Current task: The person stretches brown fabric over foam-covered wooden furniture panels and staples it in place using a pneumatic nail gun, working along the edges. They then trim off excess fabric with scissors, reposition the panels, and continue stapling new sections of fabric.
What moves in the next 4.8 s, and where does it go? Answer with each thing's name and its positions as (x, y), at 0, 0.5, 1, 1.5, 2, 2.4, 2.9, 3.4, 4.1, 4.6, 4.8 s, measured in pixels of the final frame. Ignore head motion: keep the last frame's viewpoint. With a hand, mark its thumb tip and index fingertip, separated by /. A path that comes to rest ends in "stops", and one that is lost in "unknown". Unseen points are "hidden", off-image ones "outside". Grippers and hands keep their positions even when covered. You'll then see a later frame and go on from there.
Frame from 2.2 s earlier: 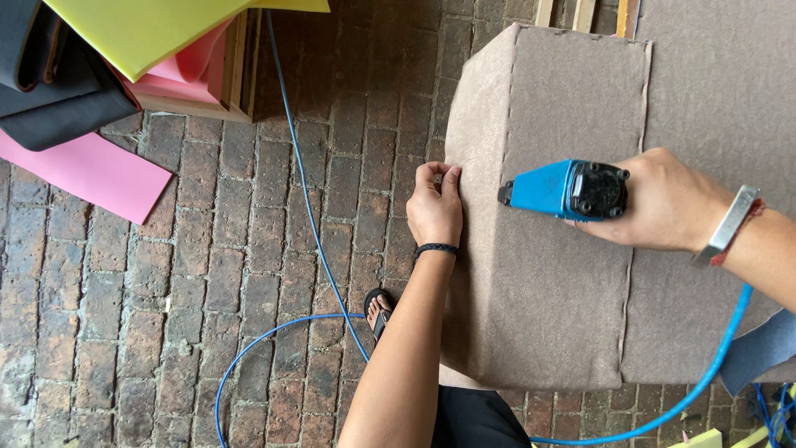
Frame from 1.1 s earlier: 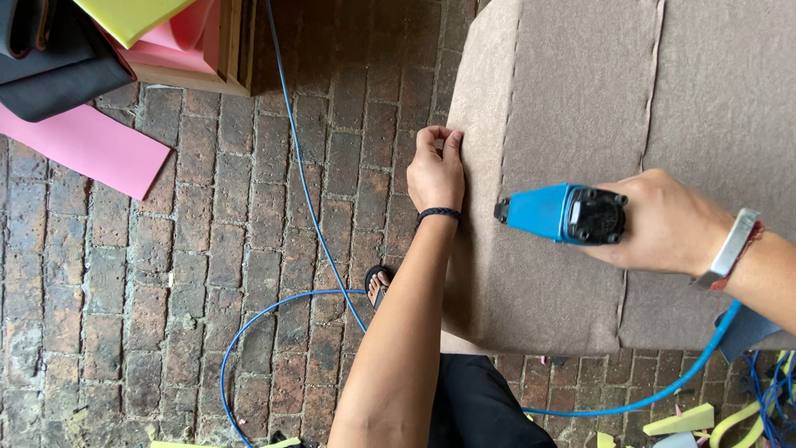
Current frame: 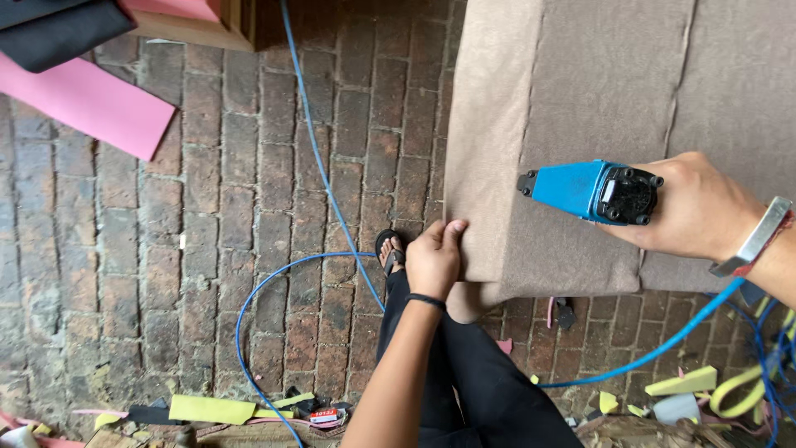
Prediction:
blue pneumatic staple gun: (590, 192) (586, 186) (582, 200) (582, 225) (580, 237) (577, 264) (576, 293) (578, 306) (768, 162) (776, 170) (774, 163)
brown fabric panel cover: (572, 137) (574, 120) (574, 110) (575, 113) (575, 121) (571, 122) (570, 124) (565, 127) (516, 134) (474, 117) (446, 151)
left hand: (461, 222)/(455, 240) (464, 210)/(456, 224) (463, 204)/(454, 218) (463, 202)/(454, 213) (461, 201)/(454, 212) (462, 201)/(454, 209) (460, 199)/(453, 210) (460, 199)/(452, 210) (433, 218)/(424, 225) (399, 227)/(385, 231) (389, 240)/(373, 225)
right hand: (600, 228)/(614, 198) (588, 217)/(618, 194) (589, 226)/(616, 203) (593, 241)/(614, 216) (590, 249)/(608, 222) (591, 270)/(595, 236) (585, 293)/(581, 254) (587, 306)/(581, 264) (704, 190)/(754, 165) (660, 190)/(718, 147) (652, 188)/(707, 145)

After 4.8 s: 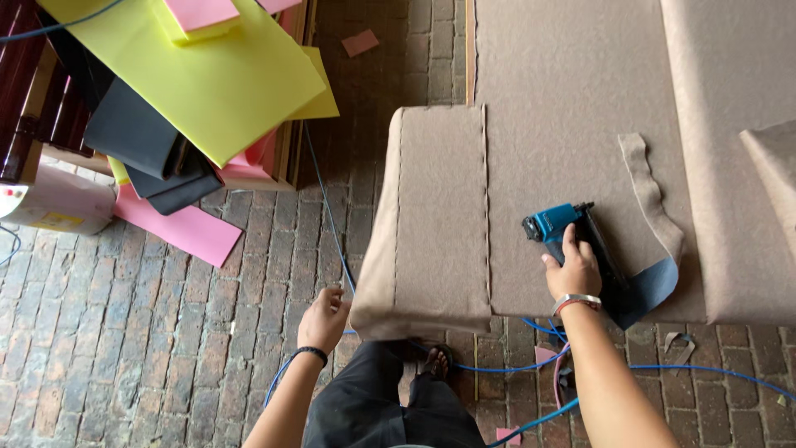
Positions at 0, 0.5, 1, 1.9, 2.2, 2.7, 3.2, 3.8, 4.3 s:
blue pneumatic staple gun: (563, 230) (578, 253) (574, 259) stops
large brass-handled scissors: hidden hidden hidden outside outside outside (333, 408) (354, 388) (403, 357)
brown fabric panel cover: (433, 221) (433, 221) (433, 221) (433, 221) (433, 221) (433, 221) (456, 247) (443, 247) (454, 247)
left hand: (346, 303)/(338, 294) (368, 253)/(369, 249) (478, 291)/(484, 291) (430, 404)/(437, 400) (408, 413)/(414, 411) (359, 323)/(364, 322) (381, 347)/(380, 346) (368, 346)/(365, 342) (373, 336)/(371, 330)
right hand: (543, 258)/(568, 223) (544, 282)/(580, 256) outside outside outside outside (283, 433)/(289, 444) (310, 413)/(306, 436) (383, 389)/(383, 407)

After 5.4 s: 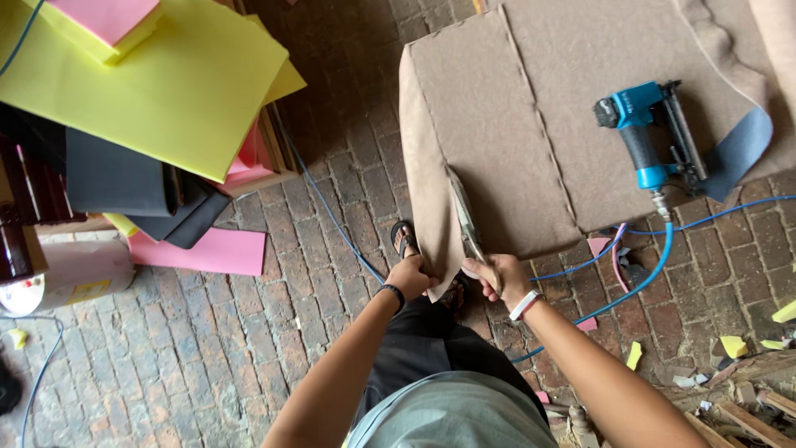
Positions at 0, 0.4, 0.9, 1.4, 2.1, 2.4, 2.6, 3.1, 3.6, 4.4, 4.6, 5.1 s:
large brass-handled scissors: (469, 230) (459, 200) (464, 205) (461, 187) (439, 124) (430, 101) (434, 94) (571, 198) (610, 233) (681, 224) (676, 212) (673, 174)
brown fabric panel cover: (485, 143) (484, 139) (492, 138) (487, 137) (488, 133) (492, 129) (497, 130) (497, 130) (477, 149) (485, 148) (479, 150) (468, 137)
brown fabric strip with blue backing: (429, 199) (429, 190) (439, 167) (426, 151) (424, 162) (424, 167) (412, 187) (384, 222) stops
tapered brown fabric scrap: hidden hidden hidden hidden hidden hidden hidden hidden hidden (486, 237) (487, 231) (461, 221)
left hand: (438, 282)/(428, 273) (436, 284)/(427, 277) (429, 134)/(429, 149) (416, 156)/(418, 164) (414, 167)/(412, 171) (411, 171)/(408, 179) (398, 184)/(397, 193) (435, 223)/(427, 203) (447, 262)/(440, 267) (552, 234)/(575, 224) (531, 216)/(543, 216) (524, 183)/(516, 178)
right hand: (467, 261)/(480, 279) (456, 226)/(470, 245) (467, 240)/(483, 263) (456, 214)/(473, 234) (438, 149)/(452, 172) (429, 124)/(445, 150) (429, 129)/(448, 150) (580, 238)/(597, 243) (637, 269)/(640, 260) (726, 262)/(743, 260) (732, 246)/(746, 245) (734, 200)/(746, 196)

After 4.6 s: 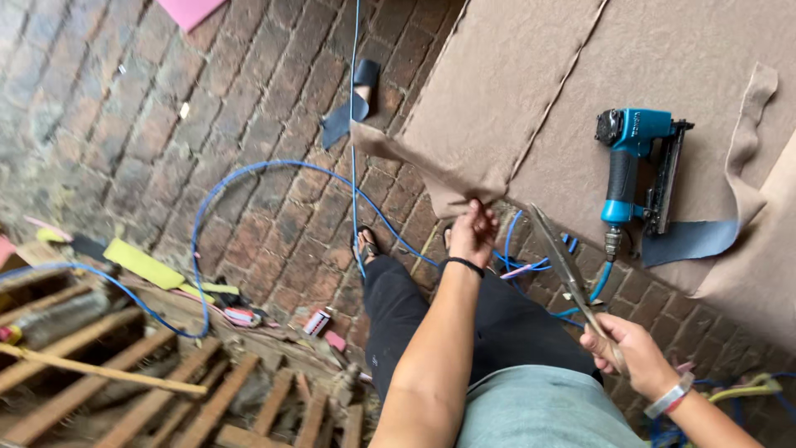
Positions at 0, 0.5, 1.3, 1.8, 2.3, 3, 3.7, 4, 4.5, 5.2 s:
large brass-handled scissors: (572, 284) (597, 255) (490, 209) (458, 198) (391, 164) (371, 233) (379, 193) (382, 192) (383, 185) (427, 200)
brown fabric panel cover: (491, 93) (491, 78) (498, 44) (495, 35) (495, 33) (501, 79) (493, 108) (490, 112) (491, 114) (506, 88)
tapered brown fabric scrap: (429, 172) (417, 145) (404, 192) (403, 198) (370, 196) (284, 180) (303, 203) (302, 200) (298, 200) (222, 253)
left hand: (474, 193)/(481, 203) (494, 164)/(491, 155) (466, 206)/(472, 203) (456, 219)/(457, 225) (423, 255)/(412, 260) (241, 217)/(239, 211) (255, 239)/(254, 235) (251, 238)/(250, 232) (250, 239)/(248, 233) (250, 218)/(260, 213)
right hand: (584, 336)/(590, 344) (618, 304)/(626, 310) (522, 257)/(529, 243) (483, 235)/(501, 235) (421, 210)/(439, 213) (349, 267)/(351, 280) (346, 215)/(348, 233) (352, 219)/(352, 238) (361, 209)/(358, 233) (406, 242)/(405, 255)

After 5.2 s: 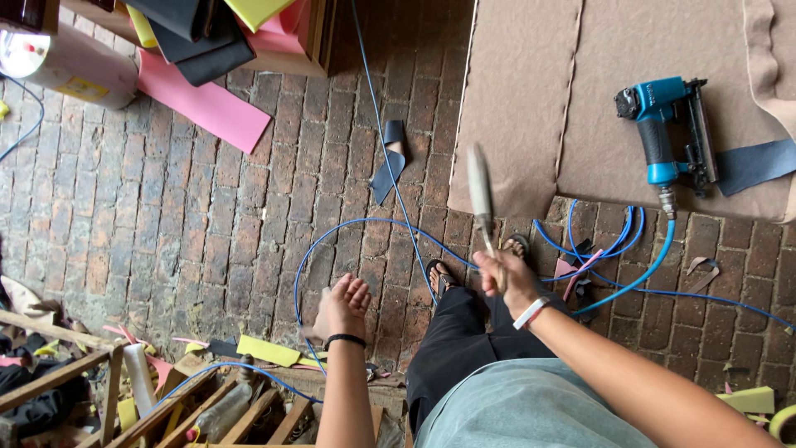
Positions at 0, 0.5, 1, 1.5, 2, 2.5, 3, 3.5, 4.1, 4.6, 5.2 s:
blue pneumatic staple gun: (667, 127) (667, 127) (667, 127) (667, 127) (667, 127) (667, 127) (667, 127) (667, 127) (667, 127) (664, 222) (521, 227)
large brass-handled scissors: (484, 212) (563, 136) (602, 104) (605, 124) stops
brown fabric panel cover: (516, 100) (514, 85) (512, 106) (512, 106) (512, 106) (518, 116) (493, 100) (496, 81) (522, 50) (525, 46) (518, 51)
left hand: (344, 277)/(349, 271) (438, 184)/(429, 181) (395, 168)/(374, 162) (421, 151)/(413, 138) (435, 174)/(436, 148) (519, 207)/(534, 169) (530, 202)/(549, 159) (536, 195)/(558, 146) (552, 171)/(562, 137) (554, 167)/(564, 137) (547, 154)/(557, 137)
right hand: (478, 253)/(481, 264) (547, 181)/(556, 204) (572, 161)/(587, 155) (551, 224)/(566, 219) (507, 310)/(510, 309) (509, 269)/(521, 264) (517, 220)/(512, 219) (537, 184)/(536, 174) (630, 189)/(639, 179) (647, 213)/(714, 207) (535, 211)/(525, 224)

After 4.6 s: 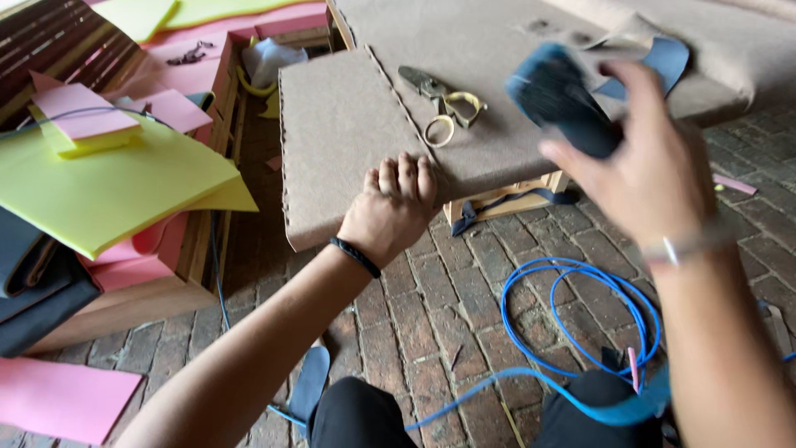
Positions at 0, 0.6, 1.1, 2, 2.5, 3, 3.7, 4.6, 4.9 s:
blue pneumatic staple gun: (566, 102) (434, 284) (428, 274) (363, 245) (357, 299) (322, 299) (321, 299) (378, 276) (359, 285)
brown fabric panel cover: (346, 131) (339, 133) (331, 129) (354, 125) (360, 127) (362, 125) (357, 121) (349, 119) (347, 117)
left hand: (437, 205)/(418, 159) (413, 187)/(406, 157) (411, 180)/(404, 156) (347, 235)/(355, 167) (329, 230)/(343, 171) (311, 215)/(348, 172) (301, 218)/(342, 171) (368, 197)/(394, 158) (352, 215)/(396, 157)
right hand: (559, 154)/(613, 88) (457, 275)/(459, 301) (448, 259)/(446, 278) (327, 230)/(329, 225) (389, 290)/(387, 318) (348, 284)/(348, 305) (348, 290)/(356, 313) (399, 274)/(402, 292) (384, 278)/(388, 299)

